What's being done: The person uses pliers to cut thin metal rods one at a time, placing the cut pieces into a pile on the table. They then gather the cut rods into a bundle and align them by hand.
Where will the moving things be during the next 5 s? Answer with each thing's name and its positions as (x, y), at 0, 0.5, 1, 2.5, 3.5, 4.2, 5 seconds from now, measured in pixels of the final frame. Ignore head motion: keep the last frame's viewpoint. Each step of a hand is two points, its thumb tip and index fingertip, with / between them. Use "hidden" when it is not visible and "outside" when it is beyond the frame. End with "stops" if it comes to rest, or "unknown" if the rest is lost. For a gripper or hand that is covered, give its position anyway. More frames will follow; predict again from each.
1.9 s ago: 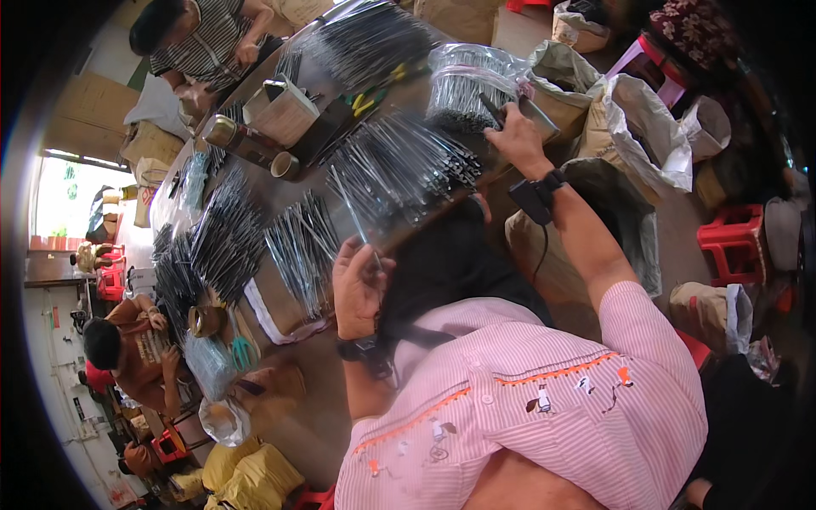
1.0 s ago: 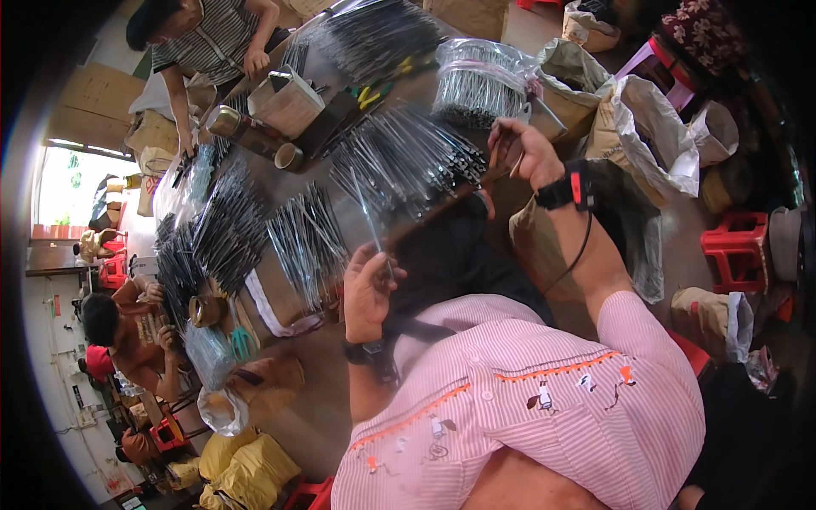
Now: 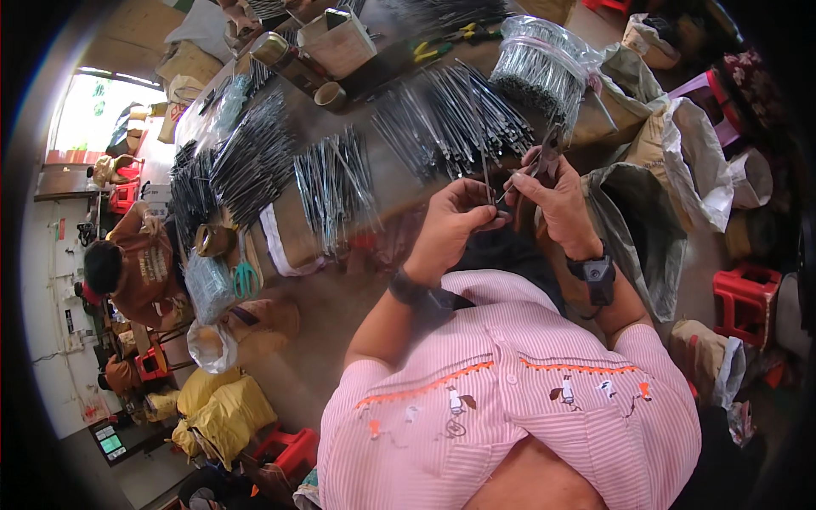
metal pliers: (548, 156) (544, 175) (536, 166) (559, 178) (557, 168) (565, 193) (533, 204)
flat dark metal rod: (486, 172) (466, 180) (456, 181) (494, 214) (471, 197) (499, 231) (545, 237)
left hand: (492, 206)/(492, 189) (492, 213)/(486, 200) (484, 212)/(479, 202) (503, 205)/(502, 200) (509, 217)/(516, 201) (511, 220)/(514, 202) (496, 204)/(501, 189)
right hand: (519, 175)/(522, 162) (513, 189)/(517, 179) (506, 180)/(510, 164) (539, 183)/(531, 186) (543, 160)/(538, 160) (574, 177)/(554, 178) (544, 231)/(524, 186)

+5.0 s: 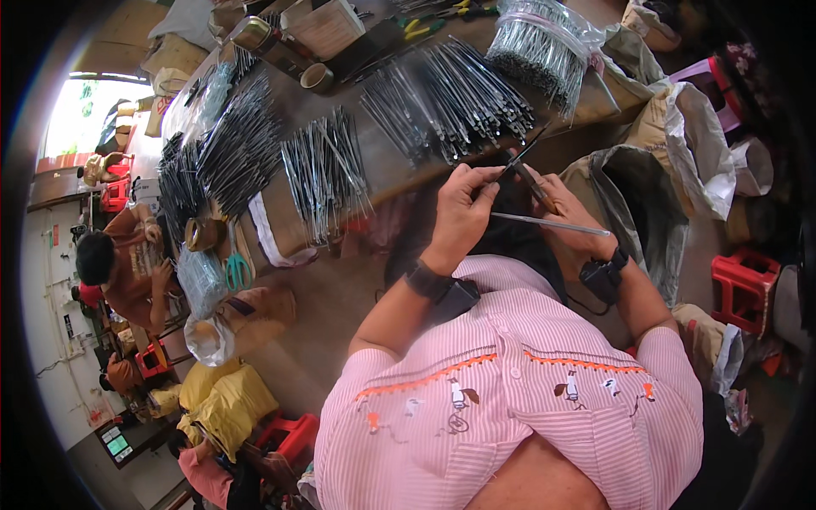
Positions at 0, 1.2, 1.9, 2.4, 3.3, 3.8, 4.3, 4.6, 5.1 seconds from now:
metal pliers: (533, 186) (500, 179) (468, 175) (505, 180) (529, 180) (562, 158) (586, 118) (600, 118) (583, 122)
flat dark metal rod: (546, 222) (467, 167) (371, 168) hidden hidden hidden hidden hidden hidden
thin silver wire: (523, 152) (473, 159) hidden hidden hidden hidden hidden hidden hidden
flat dark metal rod: hidden hidden hidden hidden hidden (373, 132) (403, 145) (370, 147) (406, 148)
thin silver wire: hidden hidden hidden hidden hidden hidden hidden (589, 104) (565, 130)
left hand: (494, 187)/(499, 171) (452, 217)/(438, 189) (377, 199)/(383, 207) (351, 184)/(338, 179) (403, 146)/(387, 150) (381, 160)/(384, 151) (397, 178)/(401, 163) (375, 190)/(379, 173) (430, 196)/(432, 179)
right hand: (544, 215)/(523, 168) (513, 197)/(502, 181) (489, 204)/(481, 199) (513, 212)/(494, 191) (533, 214)/(515, 196) (564, 184)/(551, 176) (575, 116)/(571, 122) (593, 106)/(588, 108) (570, 109)/(567, 111)

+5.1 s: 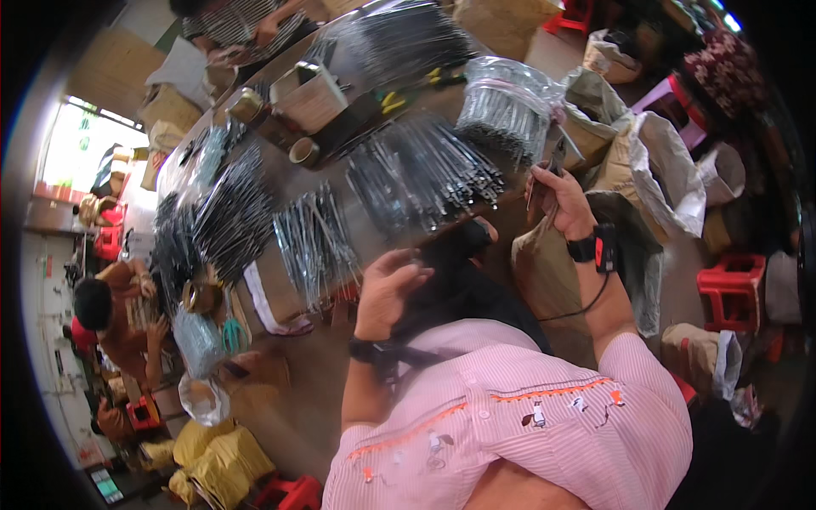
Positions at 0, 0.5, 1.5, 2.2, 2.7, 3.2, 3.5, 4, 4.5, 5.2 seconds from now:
metal pliers: (548, 178) (510, 189) (499, 204) (490, 209) (498, 236) (480, 242) (478, 244) (451, 238) (480, 235) (498, 237)
flat dark metal rod: (388, 222) (426, 223) (438, 233) (442, 268) (502, 263) (496, 254) (491, 247) (407, 231) hidden hidden
thin silver wire: (532, 189) (470, 226) (469, 237) (471, 227) (468, 222) (463, 218) (457, 224) hidden hidden hidden
left hand: (413, 266)/(413, 250) (451, 255)/(446, 246) (457, 273)/(457, 257) (458, 253)/(454, 253) (451, 252)/(453, 239) (443, 251)/(446, 236) (445, 252)/(445, 240) (398, 255)/(393, 245) (332, 254)/(332, 256) (363, 237)/(356, 233)
right hand: (535, 169)/(532, 170) (480, 214)/(483, 205) (478, 215)/(472, 203) (471, 229)/(468, 224) (504, 279)/(478, 253) (501, 269)/(474, 237) (496, 263)/(482, 253) (472, 266)/(452, 247) (491, 267)/(470, 237) (507, 270)/(486, 246)

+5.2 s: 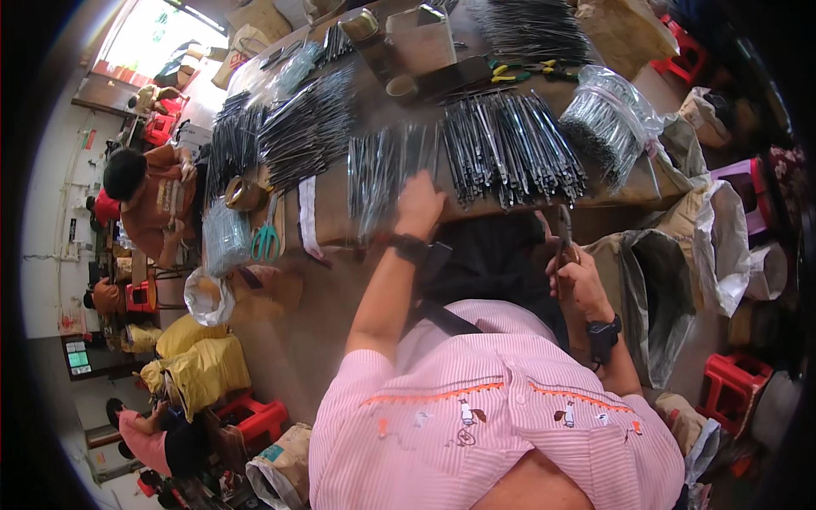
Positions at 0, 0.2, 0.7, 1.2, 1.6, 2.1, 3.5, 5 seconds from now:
metal pliers: (565, 236) (599, 225) (642, 193) (650, 175) (640, 181) (619, 190) (572, 207) (545, 235)
flat dark metal rod: hidden hidden (439, 175) (451, 181) (439, 190) (498, 181) (524, 223) (562, 262)
thin silver wire: hidden hidden hidden hidden (625, 179) (592, 212) (540, 229) (539, 214)
left hand: (433, 189)/(427, 183) (435, 191)/(430, 183) (436, 207)/(441, 192) (445, 211)/(450, 198) (440, 221)/(439, 204) (480, 238)/(482, 223) (520, 247)/(524, 242) (516, 234)/(523, 222)
right hand: (563, 269)/(550, 240) (597, 255)/(587, 231) (626, 198)/(626, 197) (627, 177)/(633, 176) (637, 168)/(632, 168) (604, 194)/(601, 187) (544, 218)/(546, 210) (557, 264)/(547, 242)

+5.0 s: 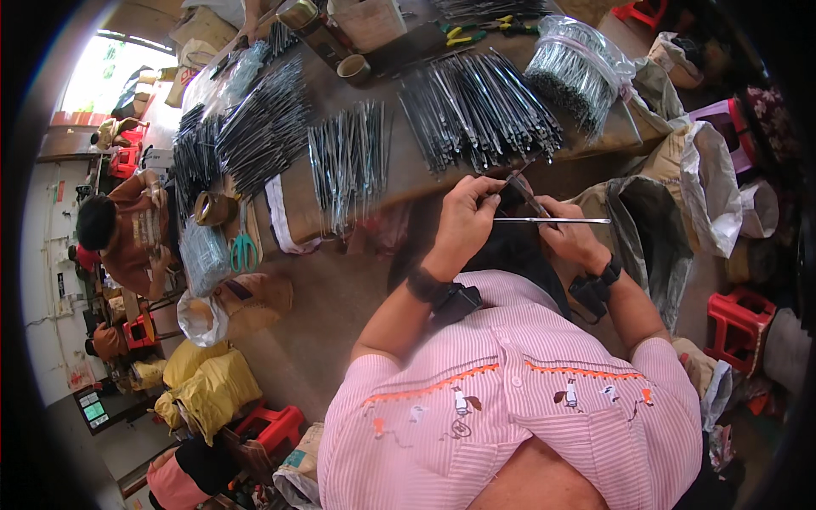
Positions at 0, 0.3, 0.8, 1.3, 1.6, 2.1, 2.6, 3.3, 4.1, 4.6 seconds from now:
metal pliers: (527, 195) (527, 197) (522, 194) (517, 198) (540, 202) (632, 137) (611, 128) (606, 141) (585, 159) (543, 166)
flat dark metal rod: (548, 221) (497, 190) hidden hidden hidden hidden hidden hidden hidden hidden
flat dark metal rod: hidden hidden hidden hidden hidden (396, 139) (403, 163) (416, 154) (452, 181) (463, 176)
thin silver wire: hidden hidden hidden hidden hidden hidden hidden (603, 132) (559, 179) (531, 166)
left hand: (495, 199)/(501, 185) (487, 204)/(487, 190) (355, 167)/(347, 166) (410, 152)/(397, 153) (412, 158)/(396, 150) (403, 169)/(403, 162) (400, 181)/(403, 172) (419, 195)/(415, 180) (453, 213)/(452, 198) (487, 206)/(479, 195)
right hand: (543, 223)/(530, 202) (540, 223)/(530, 209) (529, 228)/(510, 202) (523, 234)/(501, 206) (544, 235)/(529, 216) (610, 148)/(609, 139) (594, 132)/(608, 130) (608, 118)/(600, 118) (570, 161)/(565, 158) (507, 187)/(509, 181)

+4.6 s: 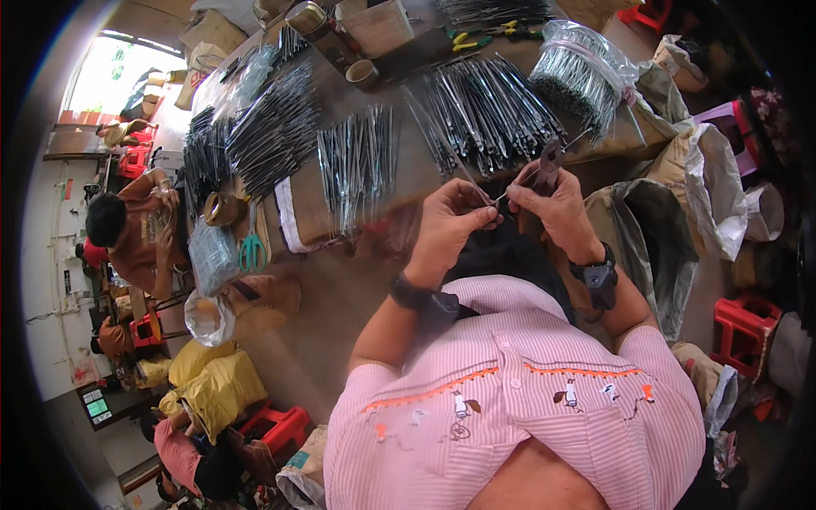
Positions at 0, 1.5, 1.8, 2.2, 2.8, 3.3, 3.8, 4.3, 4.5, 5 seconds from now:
metal pliers: (547, 168) (547, 178) (547, 199) (525, 206) (523, 201) (511, 194) (526, 189) (644, 159) (639, 130) (631, 123)
flat dark metal rod: (469, 178) (481, 206) (518, 218) (540, 239) (537, 226) (486, 173) hidden hidden hidden hidden
thin silver wire: (535, 168) (518, 184) (513, 179) (517, 177) (513, 176) (492, 168) hidden hidden hidden hidden
left hand: (492, 208)/(485, 198) (502, 206)/(499, 205) (498, 210)/(500, 198) (490, 204)/(496, 190) (489, 207)/(493, 192) (464, 202)/(459, 186) (347, 176)/(341, 179) (330, 185)/(312, 185) (332, 196)/(316, 195) (322, 213)/(312, 210)
right hand: (512, 190)/(514, 183) (523, 183)/(517, 182) (546, 196)/(527, 198) (537, 252)/(513, 213) (542, 228)/(527, 204) (525, 218)/(511, 195) (534, 223)/(514, 190) (632, 162)/(636, 160) (634, 146)/(646, 139) (627, 132)/(639, 124)

